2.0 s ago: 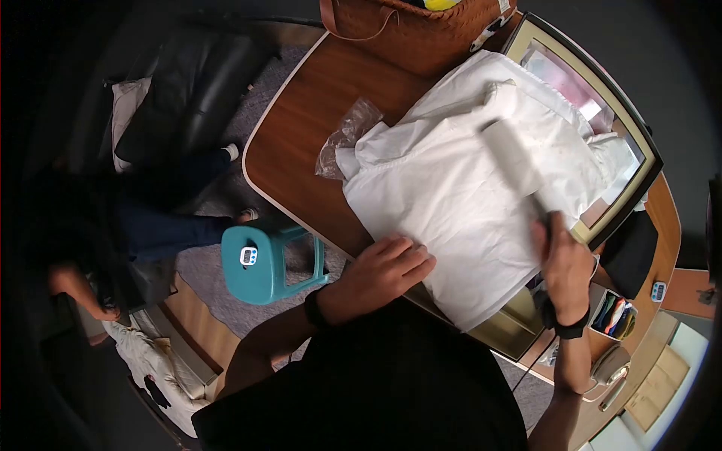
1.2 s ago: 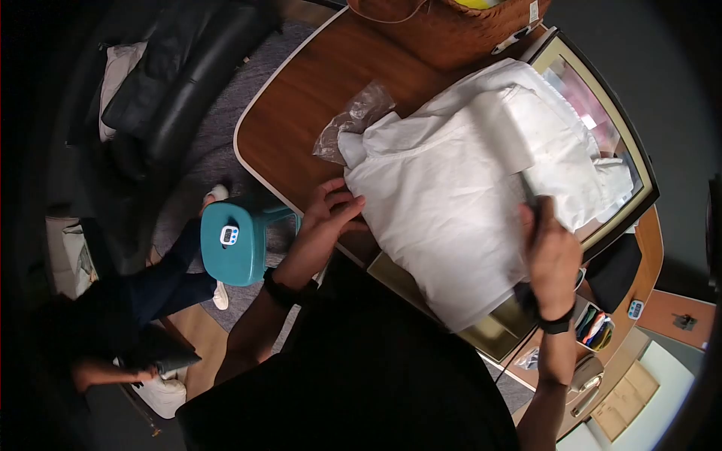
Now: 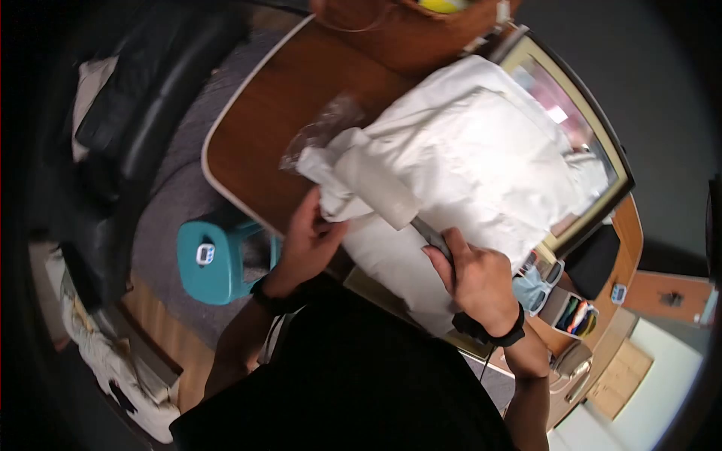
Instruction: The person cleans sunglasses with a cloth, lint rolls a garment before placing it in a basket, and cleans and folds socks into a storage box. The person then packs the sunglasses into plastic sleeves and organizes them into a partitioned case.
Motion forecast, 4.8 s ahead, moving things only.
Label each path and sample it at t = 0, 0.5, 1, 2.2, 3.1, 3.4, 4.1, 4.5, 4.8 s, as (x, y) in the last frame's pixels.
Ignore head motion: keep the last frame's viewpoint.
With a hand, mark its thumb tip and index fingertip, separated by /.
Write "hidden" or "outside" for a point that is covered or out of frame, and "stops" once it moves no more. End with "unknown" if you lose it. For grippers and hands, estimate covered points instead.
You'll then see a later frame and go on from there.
white garment: (451, 186) (454, 195) (448, 199) (475, 194) (515, 223) (524, 222) (511, 227) (518, 237) (518, 242)
lint roller with gray handle: (387, 197) (485, 149) (440, 148) (567, 218) (476, 298) (497, 267) (544, 203) (602, 223) (572, 256)
left hand: (346, 221)/(336, 180) (360, 206)/(352, 179) (357, 220)/(328, 186) (360, 201)/(339, 171) (443, 306)/(473, 293) (437, 309)/(462, 301) (424, 308)/(451, 302) (445, 314)/(467, 288) (456, 247)/(452, 202)
right hand: (438, 244)/(454, 236) (507, 208)/(523, 211) (489, 191)/(504, 186) (561, 263)/(567, 275) (513, 327)/(521, 314) (525, 305)/(533, 295) (552, 263)/(560, 262) (588, 263)/(584, 274) (560, 303)/(556, 302)

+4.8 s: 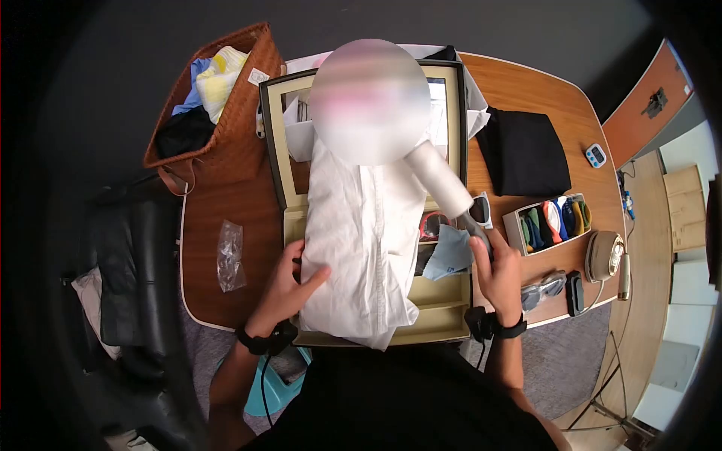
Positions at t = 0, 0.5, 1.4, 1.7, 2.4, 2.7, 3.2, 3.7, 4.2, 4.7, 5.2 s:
white garment: (361, 231) (342, 185) (359, 250) (336, 263) (352, 253) (357, 254) (342, 262) (342, 260) (349, 253) (357, 248) (365, 247)
lint roller with gray handle: (446, 189) (481, 204) (384, 306) (385, 273) (307, 318) (448, 235) (467, 231) (395, 207) (424, 179) (398, 213) (551, 256)
left hand: (326, 272)/(309, 242) (294, 273)/(309, 227) (309, 294)/(297, 250) (309, 313)/(287, 257) (300, 336)/(251, 260) (303, 334)/(257, 256) (284, 304)/(284, 291) (306, 331)/(314, 320) (302, 328)/(315, 312) (313, 326)/(312, 308) (266, 279)/(264, 272)
right hand: (471, 240)/(476, 239) (501, 256)/(496, 262) (431, 321)/(448, 312) (418, 312)/(431, 302) (354, 333)/(365, 313) (451, 288)/(463, 290) (465, 287)/(470, 293) (410, 266)/(431, 270) (431, 242)/(449, 246) (424, 263)/(438, 261) (553, 307)/(537, 321)

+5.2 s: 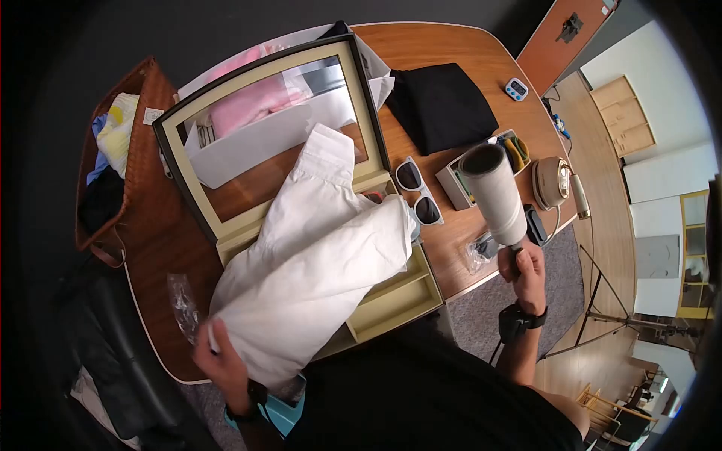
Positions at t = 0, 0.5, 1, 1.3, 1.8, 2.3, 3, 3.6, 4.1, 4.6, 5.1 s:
white garment: (305, 254) (305, 258) (295, 259) (288, 270) (296, 253) (284, 264) (336, 256) (343, 259) (331, 262) (332, 257) (331, 252)
lint roller with gray handle: (499, 201) (455, 209) (448, 207) stops
left hand: (222, 322)/(219, 315) (264, 336)/(258, 329) (306, 345)/(286, 312) (305, 354)/(282, 320) (295, 374)/(283, 337) (265, 382)/(259, 381) (272, 327)/(264, 282) (317, 324)/(283, 275) (323, 343)/(314, 331) (282, 321)/(252, 285) (367, 326)/(355, 284)
right hand: (517, 251)/(505, 269) (477, 246)/(483, 257) (372, 277)/(371, 249) (379, 223)/(369, 202) (326, 337)/(306, 316) (323, 311)/(274, 296) (401, 241)/(388, 214) (443, 228)/(446, 221) (408, 203)/(414, 183) (415, 185)/(423, 165) (407, 213)/(415, 187)

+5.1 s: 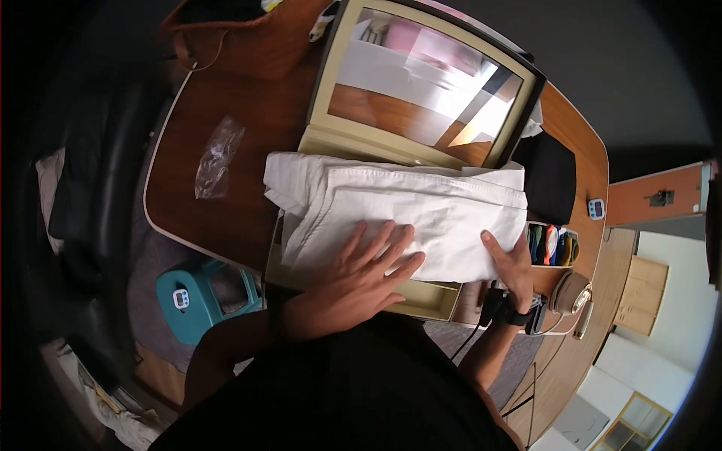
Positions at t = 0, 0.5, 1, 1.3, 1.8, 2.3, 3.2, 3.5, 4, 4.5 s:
white garment: (400, 214) (399, 217) (405, 216) (331, 211) (370, 208) (366, 217) (360, 253) (354, 282) (243, 46) outside
left hand: (397, 298)/(424, 256) (398, 308)/(430, 262) (403, 298)/(414, 243) (384, 301)/(392, 265) (299, 242)/(289, 240) (333, 270)/(320, 205) (305, 272)/(267, 165) (314, 276)/(303, 180) (188, 79)/(195, 37) unknown
right hand: (486, 233)/(499, 219) (507, 246)/(511, 232) (498, 284)/(517, 236) (329, 240)/(335, 227) (319, 267)/(316, 249) (390, 259)/(425, 223) (410, 304)/(423, 213) (423, 321)/(387, 245) (384, 279)/(381, 228) (419, 267)/(417, 246)

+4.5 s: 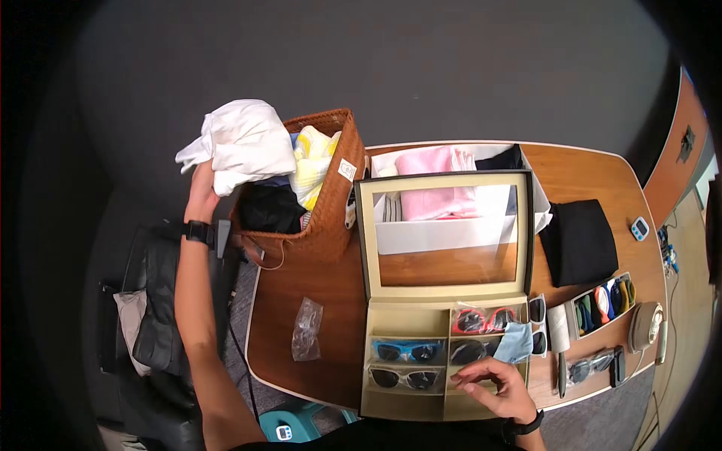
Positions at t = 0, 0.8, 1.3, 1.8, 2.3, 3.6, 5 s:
white garment: (243, 141) (279, 151) (286, 155) (273, 147) stops
light blue cleaning cloth: (514, 343) (514, 343) (514, 343) (514, 343) (514, 343) (516, 329) (431, 354)
black sunglasses: (474, 352) (474, 352) (474, 352) (474, 352) (474, 352) (474, 352) (389, 380)
clear plastic sleeve: (475, 351) (475, 351) (475, 351) (475, 351) (475, 351) (475, 351) (382, 381)
left hand: (217, 149)/(223, 140) (271, 150)/(256, 135) (288, 168)/(294, 168) (276, 188)/(275, 174) (378, 374)/(362, 350) (402, 371)/(393, 351) (345, 395)/(358, 348)
right hand: (466, 388)/(462, 374) (464, 365)/(462, 352) (466, 363)/(466, 350) (546, 358)/(542, 354) (535, 362)/(542, 367) (518, 352)/(523, 344) (444, 369)/(436, 363)

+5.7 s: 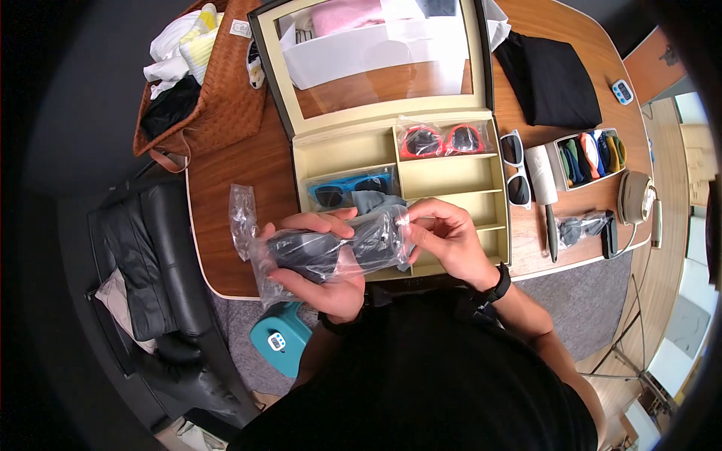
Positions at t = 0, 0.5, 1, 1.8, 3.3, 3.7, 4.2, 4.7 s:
light blue cleaning cloth: (378, 203) (378, 203) (378, 203) (378, 203) (404, 336) (411, 363) (444, 344) (414, 351)
black sunglasses: (333, 248) (349, 243) (451, 196) (357, 258) (360, 276) (379, 298) (380, 303) (368, 304)
clear plastic sleeve: (329, 250) (341, 246) (248, 234) (310, 211) stops
left hand: (263, 280)/(261, 220) (266, 267)/(282, 216) (188, 229)/(201, 208) (365, 248)/(367, 222) (383, 326)/(394, 311) (388, 346)/(405, 330) (387, 349)/(397, 346) (379, 345)/(391, 344)
right hand: (406, 234)/(399, 220) (410, 232)/(404, 228) (499, 177)/(490, 189) (414, 227)/(418, 246) (403, 368)/(419, 363) (409, 376)/(429, 386) (438, 349)/(455, 349) (420, 363)/(416, 355)

